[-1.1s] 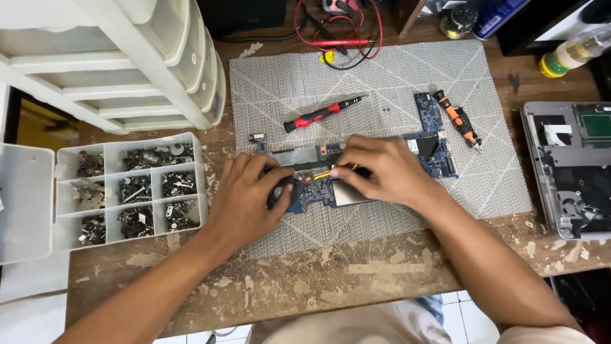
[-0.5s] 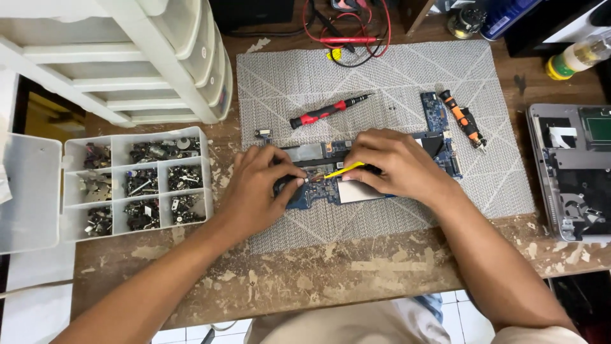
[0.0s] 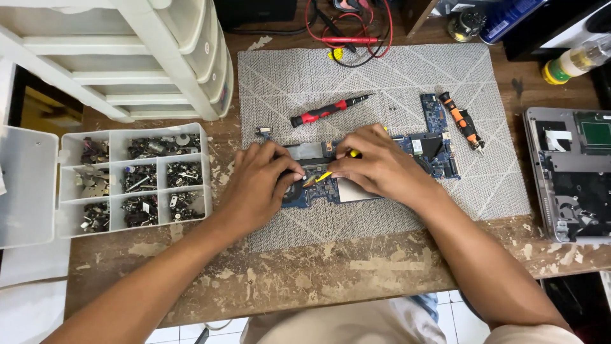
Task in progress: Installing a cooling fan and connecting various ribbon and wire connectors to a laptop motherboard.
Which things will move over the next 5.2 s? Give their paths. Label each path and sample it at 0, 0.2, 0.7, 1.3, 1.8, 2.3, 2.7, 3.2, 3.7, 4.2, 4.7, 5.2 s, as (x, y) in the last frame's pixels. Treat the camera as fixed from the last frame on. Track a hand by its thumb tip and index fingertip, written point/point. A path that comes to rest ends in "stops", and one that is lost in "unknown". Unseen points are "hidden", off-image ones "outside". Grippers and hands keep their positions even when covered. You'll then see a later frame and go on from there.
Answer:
yellow-handled small brush: (338, 166) (332, 163) (333, 162) (331, 161) (345, 152) (346, 154) (340, 162) (333, 163) (337, 159) (335, 155) (325, 166) (376, 123)
left hand: (296, 179)/(297, 178) (295, 179)/(298, 178) (296, 182)/(298, 180) (295, 182)/(298, 179) (298, 186)/(299, 180) (299, 182)/(299, 178) (296, 177)/(297, 176) (296, 176)/(296, 176) (296, 176)/(296, 176) (301, 184)/(298, 174) (305, 179)/(295, 165) (305, 177)/(301, 165)
right hand: (339, 174)/(335, 175) (332, 171)/(328, 175) (334, 168)/(329, 172) (333, 166)/(326, 170) (350, 157)/(342, 161) (348, 161)/(343, 163) (339, 170)/(334, 171) (331, 171)/(326, 170) (336, 166)/(329, 165) (341, 157)/(339, 160) (336, 168)/(335, 173) (382, 125)/(375, 124)

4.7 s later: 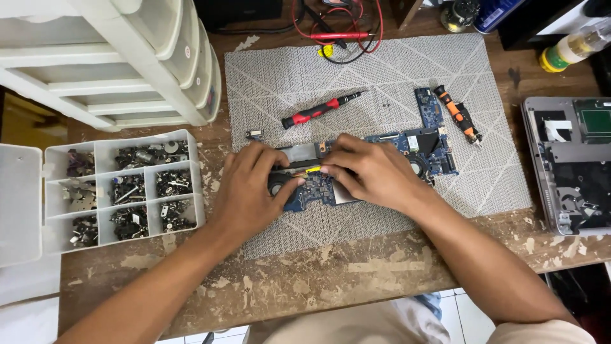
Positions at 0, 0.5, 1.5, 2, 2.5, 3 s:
yellow-handled small brush: (316, 169) (367, 122) (485, 101) stops
left hand: (298, 182)/(285, 168) (297, 180)/(291, 168) (296, 186)/(297, 177) (290, 185)/(292, 182) (289, 188)/(291, 188) (294, 191)/(295, 186)
right hand: (328, 169)/(328, 174) (374, 123)/(367, 122) (384, 124)/(374, 124) (306, 179)/(301, 175) (307, 181)/(301, 176) (305, 188)/(300, 175)

